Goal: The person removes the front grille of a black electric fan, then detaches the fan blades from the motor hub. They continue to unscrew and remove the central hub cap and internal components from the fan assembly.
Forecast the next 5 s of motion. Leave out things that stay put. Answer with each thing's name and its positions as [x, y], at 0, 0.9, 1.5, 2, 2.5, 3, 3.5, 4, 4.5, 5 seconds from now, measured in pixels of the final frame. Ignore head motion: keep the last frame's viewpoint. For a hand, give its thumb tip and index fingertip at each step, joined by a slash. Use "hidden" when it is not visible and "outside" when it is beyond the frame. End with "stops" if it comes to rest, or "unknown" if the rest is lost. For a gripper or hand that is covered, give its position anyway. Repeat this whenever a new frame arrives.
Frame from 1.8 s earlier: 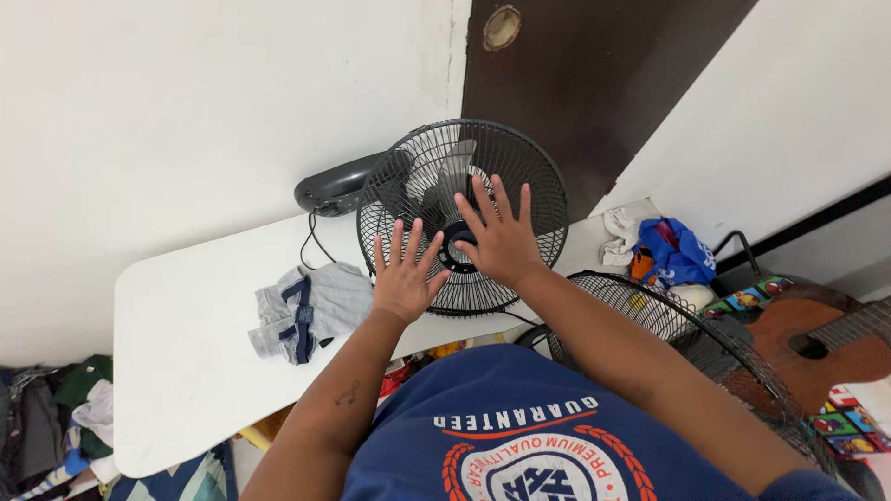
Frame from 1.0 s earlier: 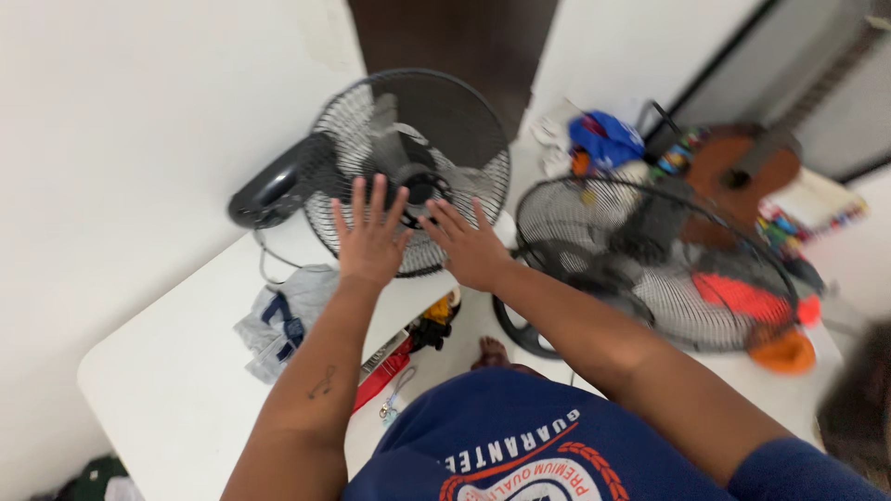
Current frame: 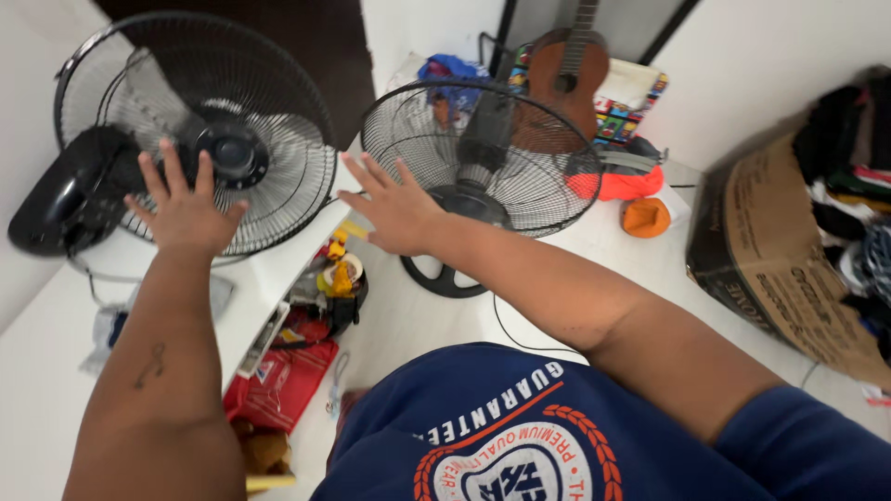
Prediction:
black wire front fan grille: [206, 139] [206, 139] [285, 198] [283, 205] [290, 179] [291, 177] [297, 181] [291, 201] [243, 242] [208, 285]
black electric fan body: [150, 153] [150, 153] [245, 190] [246, 198] [246, 176] [252, 177] [259, 180] [250, 193] [219, 222] [193, 259]
translucent fan blades: [209, 143] [209, 143] [209, 143] [209, 143] [209, 143] [209, 143] [209, 143] [285, 204] [248, 245] [214, 287]
left hand: [245, 205]/[204, 155] [247, 155]/[187, 110] [152, 90]/[176, 119] [186, 98]/[173, 122] [173, 121]/[173, 127] [167, 122]/[175, 135] [172, 123]/[176, 134] [172, 192]/[178, 195] [177, 291]/[224, 296] [160, 334]/[214, 334]
right hand: [370, 241]/[340, 192] [324, 229]/[304, 168] [288, 215]/[261, 145] [284, 182]/[275, 106] [185, 106]/[185, 69] outside [168, 88]/[210, 74] [152, 84]/[196, 82] [109, 118]/[166, 115] [59, 164]/[126, 161]

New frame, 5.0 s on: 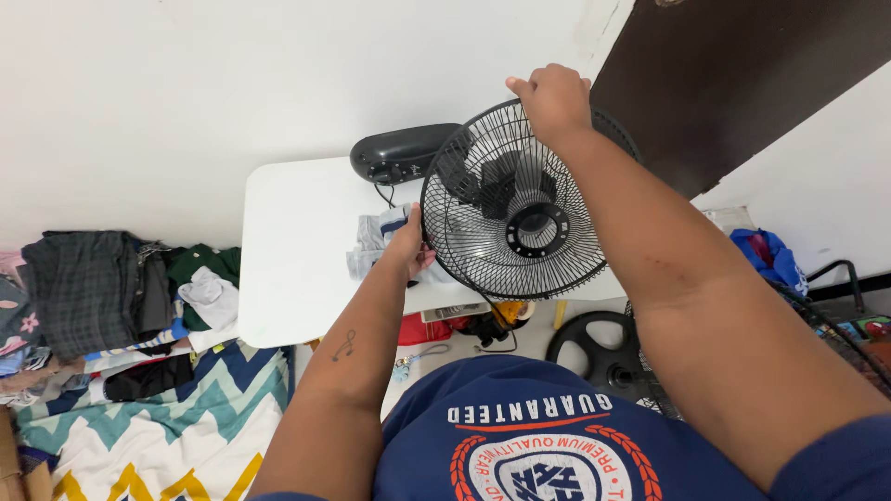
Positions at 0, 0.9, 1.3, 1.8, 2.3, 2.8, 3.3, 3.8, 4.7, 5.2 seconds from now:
black wire front fan grille: [532, 203] [527, 196] [519, 196] [519, 197] [521, 198] [521, 200] [519, 188] [528, 199] [533, 165] [532, 150]
black electric fan body: [496, 184] [489, 179] [484, 177] [486, 177] [487, 179] [487, 183] [487, 173] [495, 184] [498, 169] [501, 158]
translucent fan blades: [528, 207] [510, 207] [505, 203] [510, 209] [511, 211] [518, 214] [523, 197] [531, 210] [540, 175] [542, 155]
round black hub cap: hidden hidden hidden hidden hidden hidden hidden hidden [536, 176] [537, 154]
left hand: [416, 205]/[432, 234] [419, 205]/[424, 238] [410, 209]/[413, 230] [412, 205]/[417, 215] [413, 210]/[411, 220] [410, 209]/[407, 225] [404, 204]/[413, 222] [484, 184]/[436, 132] [481, 165]/[419, 137] [455, 174]/[385, 175]
right hand: [509, 80]/[531, 105] [497, 215]/[527, 107] [496, 215]/[520, 105] [493, 217]/[519, 107] [493, 218]/[520, 108] [497, 213]/[520, 114] [611, 222]/[643, 220] [600, 272]/[556, 278] [551, 280]/[566, 264] [567, 262]/[574, 254]

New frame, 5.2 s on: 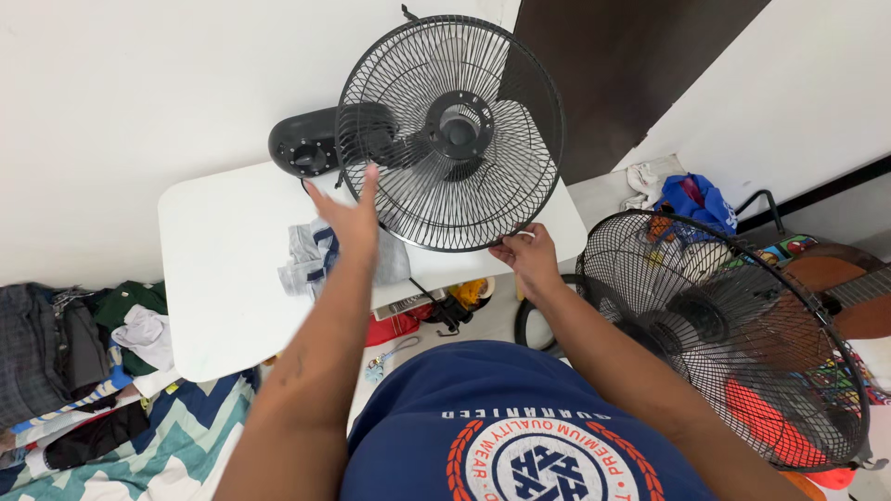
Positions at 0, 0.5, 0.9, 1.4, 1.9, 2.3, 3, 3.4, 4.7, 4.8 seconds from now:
black wire front fan grille: [452, 131] [453, 127] [450, 123] [447, 124] [449, 125] [455, 148] [453, 160] stops
translucent fan blades: [458, 135] [459, 130] [457, 126] [455, 125] [456, 127] [464, 158] [460, 171] stops
round black hub cap: [458, 134] [460, 129] [459, 124] [455, 124] [457, 126] [467, 160] [463, 176] stops
left hand: [375, 170]/[304, 184] [430, 216]/[407, 232] [430, 202]/[414, 226] [429, 200]/[414, 223] [431, 208]/[416, 230] [432, 247]/[412, 255] [423, 250]/[382, 237] [375, 209]/[345, 231] [343, 227]/[359, 226] [343, 225]/[360, 226]
right hand: [509, 237]/[515, 228] [508, 233]/[526, 219] [491, 245]/[511, 233] [490, 243]/[506, 244] [495, 246]/[509, 250] [531, 225]/[545, 221] [523, 209]/[543, 203] [548, 180]/[537, 187] [567, 151]/[551, 173] [566, 151]/[552, 175]

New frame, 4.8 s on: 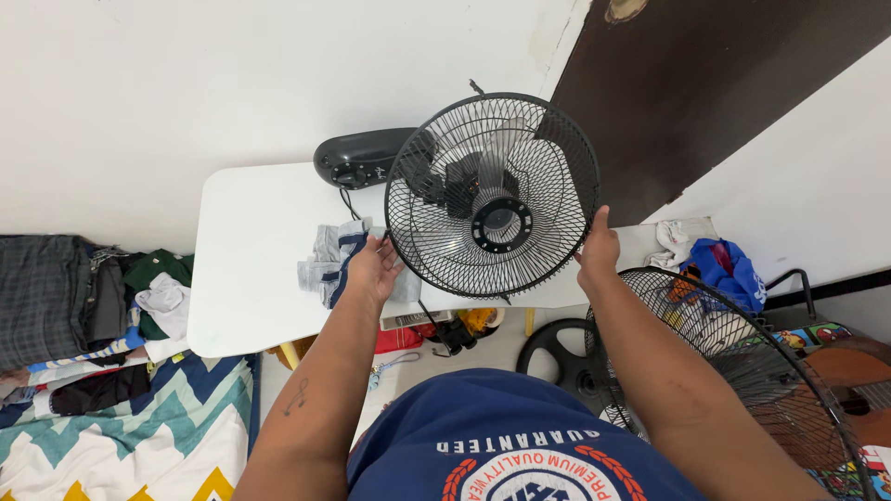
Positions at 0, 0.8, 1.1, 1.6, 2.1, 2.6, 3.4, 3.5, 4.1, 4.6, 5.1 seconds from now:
black wire front fan grille: [494, 200] [500, 205] [522, 196] [426, 225] [259, 295] [254, 272] [240, 260] stops
left hand: [373, 237]/[388, 240] [389, 224]/[403, 229] [398, 208]/[411, 223] [269, 242]/[284, 246] [118, 299]/[154, 298] [192, 335]/[195, 316] [236, 254]/[181, 250] [295, 237]/[258, 219] [452, 273]/[443, 226] [458, 267]/[446, 223] [436, 247]/[435, 212]
right hand: [607, 206]/[587, 225] [611, 206]/[592, 217] [642, 201]/[607, 194] [584, 211]/[549, 207] [384, 251]/[380, 248] [346, 255]/[348, 240] [440, 263]/[442, 264] [469, 254]/[482, 259] [481, 230]/[519, 222] [481, 239]/[511, 224] [489, 247]/[507, 223]

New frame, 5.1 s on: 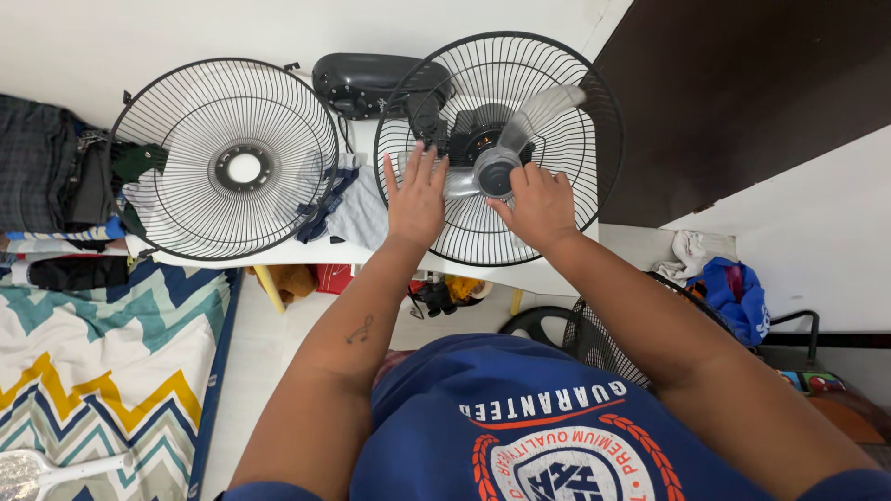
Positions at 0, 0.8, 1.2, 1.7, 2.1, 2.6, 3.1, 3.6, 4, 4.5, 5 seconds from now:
translucent fan blades: [497, 170] [504, 170] [507, 166] [510, 167] [512, 155] [509, 162] [508, 160] [505, 160] stops
round black hub cap: [497, 177] [503, 179] [506, 175] [510, 175] [516, 162] [511, 169] [508, 167] [505, 166] stops
left hand: [436, 194]/[443, 157] [457, 188]/[461, 140] [458, 178]/[466, 137] [459, 179]/[470, 136] [466, 183]/[461, 140] [464, 187]/[457, 151] [460, 195]/[452, 158] [461, 198]/[455, 155] [459, 201]/[454, 156] stops
right hand: [490, 207]/[515, 186] [493, 195]/[521, 181] [498, 188]/[526, 183] [499, 183]/[524, 185] [511, 155]/[521, 184] [505, 182]/[517, 201] [497, 175]/[520, 190] [492, 180]/[524, 175] [489, 179]/[523, 168] [492, 173]/[517, 180] [490, 173]/[515, 197]

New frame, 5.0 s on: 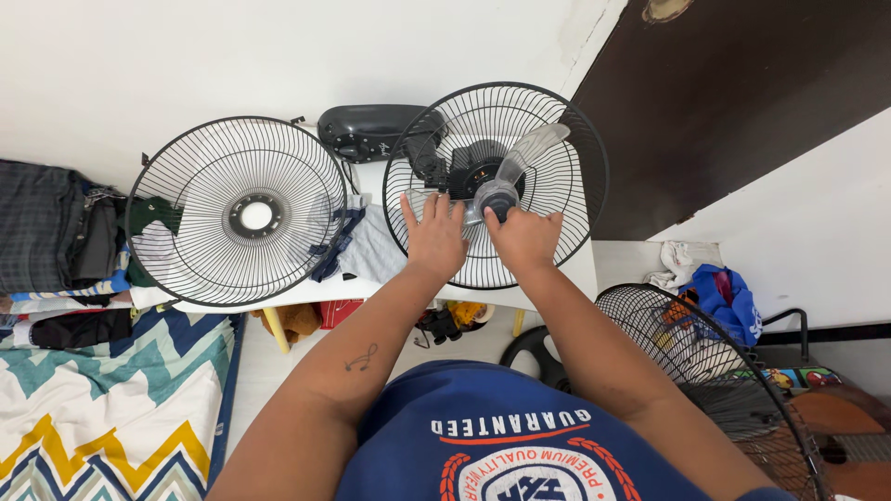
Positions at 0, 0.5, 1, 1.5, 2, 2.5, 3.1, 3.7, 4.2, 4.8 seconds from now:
round black hub cap: [497, 209] [497, 208] [497, 209] [499, 208] [460, 229] [313, 243] [284, 248] [269, 243] stops
left hand: [464, 244]/[458, 203] [464, 246]/[457, 210] [462, 246]/[458, 212] [463, 247]/[458, 213] [473, 226]/[459, 201] [330, 252]/[308, 232] [284, 246]/[244, 220] [433, 227]/[425, 195] [477, 219]/[450, 185] [477, 224]/[460, 197]
right hand: [487, 212]/[511, 233] [489, 212]/[518, 216] [489, 215]/[517, 208] [496, 206]/[510, 232] [481, 222]/[460, 243] [347, 231]/[331, 259] [336, 263]/[344, 267] [497, 233]/[510, 233] [495, 222]/[515, 204] [485, 211]/[507, 193]

